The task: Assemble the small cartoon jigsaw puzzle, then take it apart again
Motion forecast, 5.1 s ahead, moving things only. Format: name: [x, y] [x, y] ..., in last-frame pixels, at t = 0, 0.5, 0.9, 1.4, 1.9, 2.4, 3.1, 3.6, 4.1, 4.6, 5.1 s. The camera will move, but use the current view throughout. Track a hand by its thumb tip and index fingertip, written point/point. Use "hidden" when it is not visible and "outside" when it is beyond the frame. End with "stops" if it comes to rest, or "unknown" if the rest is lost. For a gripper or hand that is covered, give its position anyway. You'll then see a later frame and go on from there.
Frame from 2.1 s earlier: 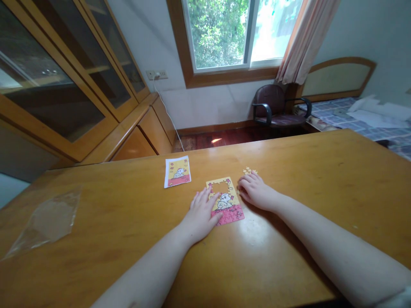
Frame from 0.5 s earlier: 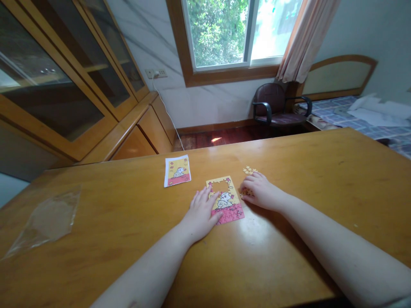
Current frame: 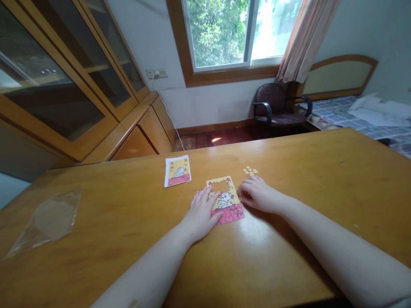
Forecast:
small yellow jigsaw piece: [241, 197] [242, 200] [239, 195] [231, 196] [232, 200] [230, 199] [229, 195] [227, 191] stops
left hand: [221, 212]/[220, 193] [220, 212]/[219, 193] [221, 213]/[220, 194] [225, 223]/[233, 207] stops
right hand: [243, 199]/[242, 198] [245, 202]/[243, 200] [244, 197]/[238, 197] [234, 197]/[231, 197] [236, 203]/[233, 204] [235, 204]/[230, 201] [234, 205]/[228, 196] [233, 204]/[228, 193] [232, 204]/[228, 191] [258, 181]/[259, 183] [258, 182]/[254, 184]

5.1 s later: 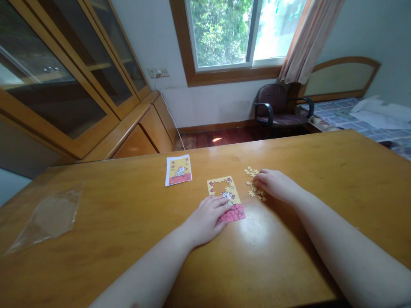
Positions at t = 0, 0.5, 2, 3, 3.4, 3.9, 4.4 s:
small yellow jigsaw piece: [263, 198] [263, 198] [246, 204] [244, 206] [245, 208] stops
right hand: [258, 182]/[255, 185] [266, 189]/[263, 192] [251, 203]/[249, 203] [248, 202]/[247, 204] [250, 207]/[248, 208] [253, 210]/[249, 210] [249, 210]/[246, 211]

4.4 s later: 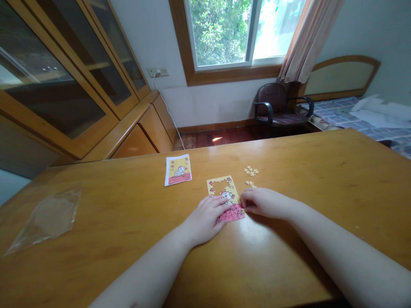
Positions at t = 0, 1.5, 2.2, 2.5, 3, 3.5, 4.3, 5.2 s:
small yellow jigsaw piece: [244, 210] [237, 205] [231, 202] [225, 196] [221, 191] stops
left hand: [226, 221]/[233, 207] [225, 221]/[233, 207] [226, 221]/[234, 208] [227, 219]/[233, 209] [226, 219]/[233, 209] [226, 220]/[234, 210] [222, 213]/[228, 200] [223, 216]/[219, 190]
right hand: [249, 209]/[246, 210] [247, 214]/[239, 209] [239, 213]/[233, 203] [233, 211]/[227, 197] [229, 209]/[223, 193] [229, 205]/[224, 188] [258, 180]/[256, 184] [263, 182]/[262, 185]

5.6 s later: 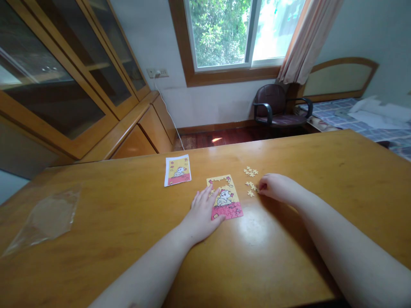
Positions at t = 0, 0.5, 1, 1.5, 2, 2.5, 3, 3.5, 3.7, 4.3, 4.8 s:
small yellow jigsaw piece: [259, 191] [256, 202] [248, 203] [232, 202] [233, 205] [231, 203] [227, 201] [224, 198] [222, 196] [219, 194] [218, 194]
left hand: [222, 215]/[220, 190] [222, 213]/[219, 191] [220, 211]/[217, 190] [219, 209]/[215, 190] [222, 213]/[225, 214] [225, 218]/[229, 212] [221, 212]/[225, 206] [218, 210]/[220, 201] [217, 209]/[219, 200] [215, 206]/[215, 199] [214, 206]/[214, 198]
right hand: [263, 191]/[262, 192] [262, 203]/[259, 203] [259, 208]/[249, 206] [234, 205]/[230, 201] [237, 206]/[235, 208] [237, 209]/[237, 211] [232, 209]/[228, 202] [230, 210]/[226, 200] [228, 212]/[224, 198] [225, 213]/[221, 196] [225, 213]/[221, 195]

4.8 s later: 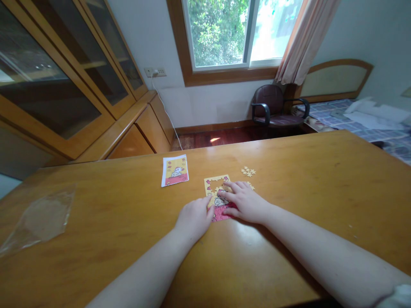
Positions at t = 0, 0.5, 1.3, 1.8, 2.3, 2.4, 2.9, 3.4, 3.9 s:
partly assembled yellow and pink cartoon puzzle: [222, 198] [222, 198] [222, 198] [222, 198] [226, 202] [227, 203] stops
small yellow jigsaw piece: [246, 183] [246, 183] [246, 183] [246, 183] [245, 183] [244, 184] [244, 184] [236, 192] [231, 196]
left hand: [212, 206]/[212, 198] [212, 208]/[213, 198] [218, 215]/[224, 201] [221, 218]/[228, 205] [224, 226]/[233, 210] [225, 229]/[234, 212] [225, 228]/[234, 213] [219, 213]/[225, 207] [213, 206]/[216, 205]
right hand: [223, 213]/[219, 195] [222, 215]/[218, 196] [255, 182]/[255, 186] [259, 182]/[255, 186] [247, 184]/[247, 186] [247, 184]/[246, 185] [248, 185]/[248, 185] [241, 192]/[238, 193] [234, 200]/[231, 200]

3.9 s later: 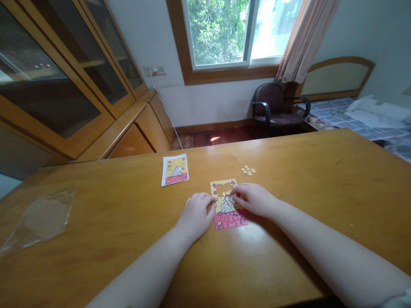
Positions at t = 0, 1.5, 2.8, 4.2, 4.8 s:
small yellow jigsaw piece: [231, 195] [225, 197] [223, 193] [219, 192] [219, 190]
right hand: [234, 199]/[231, 199] [229, 205]/[226, 202] [225, 198]/[225, 197] [221, 194]/[221, 194] [221, 192]/[220, 192]

